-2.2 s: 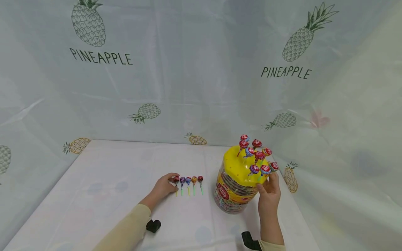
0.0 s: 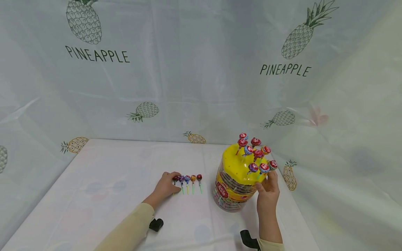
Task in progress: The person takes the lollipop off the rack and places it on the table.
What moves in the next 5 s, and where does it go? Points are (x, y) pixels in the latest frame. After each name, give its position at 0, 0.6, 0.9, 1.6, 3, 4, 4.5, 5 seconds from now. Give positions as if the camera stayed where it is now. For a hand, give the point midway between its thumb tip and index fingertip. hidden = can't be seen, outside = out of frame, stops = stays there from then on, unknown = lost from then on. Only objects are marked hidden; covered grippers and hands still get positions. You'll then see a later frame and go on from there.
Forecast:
red lollipop with red stick: (242, 144) (242, 144) (242, 144) (242, 144) (242, 145) (218, 142) (190, 157) (173, 168)
left hand: (181, 185) (182, 182) (183, 183) (181, 178) (245, 153) (222, 149) (192, 161) (176, 170)

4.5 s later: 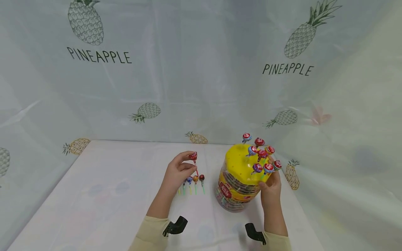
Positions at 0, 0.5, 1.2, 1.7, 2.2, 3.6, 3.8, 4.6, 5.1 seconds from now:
red lollipop with red stick: (193, 158) (176, 169) (168, 179) (170, 180) stops
left hand: (196, 162) (179, 171) (169, 183) (172, 183) (172, 184) (171, 184) (171, 183) (212, 154) (241, 145)

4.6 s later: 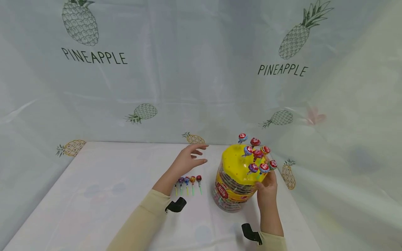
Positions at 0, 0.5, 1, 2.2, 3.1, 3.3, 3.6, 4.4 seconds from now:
light blue and pink lollipop with yellow stick: (242, 138) (242, 138) (243, 137) (208, 147) (172, 167) (168, 172) (162, 177) (161, 182)
left hand: (208, 154) (237, 145) (247, 147) (211, 150) (174, 169) (169, 175) (163, 181) (161, 186)

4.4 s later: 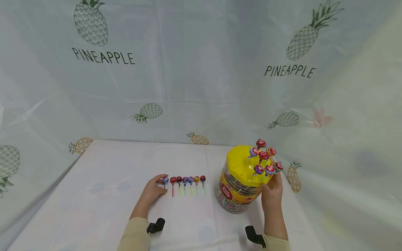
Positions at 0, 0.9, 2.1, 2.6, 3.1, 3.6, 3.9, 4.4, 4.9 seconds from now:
left hand: (166, 185) (168, 185) (166, 185) (167, 185) (167, 186) (167, 185) (172, 175) (215, 161) (241, 158)

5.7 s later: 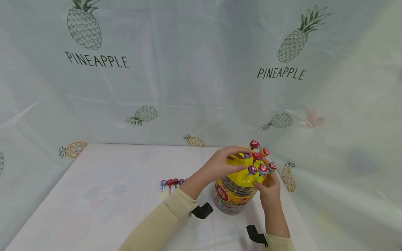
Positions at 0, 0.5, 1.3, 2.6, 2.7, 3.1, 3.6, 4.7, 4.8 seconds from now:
blue lollipop with yellow stick: (247, 154) (243, 150) (208, 165) (200, 198) stops
left hand: (252, 162) (247, 155) (211, 167) (204, 203) stops

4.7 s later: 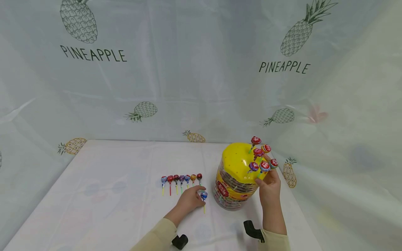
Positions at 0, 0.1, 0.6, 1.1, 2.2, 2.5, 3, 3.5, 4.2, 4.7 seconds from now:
dark red lollipop with green stick: (256, 141) (256, 141) (256, 141) (256, 141) (256, 140) (247, 136) (222, 145) (209, 161) (195, 183) (193, 193)
left hand: (206, 200) (206, 198) (217, 164) (242, 153) (258, 147) (250, 143) (226, 152) (211, 166) (197, 187) (195, 198)

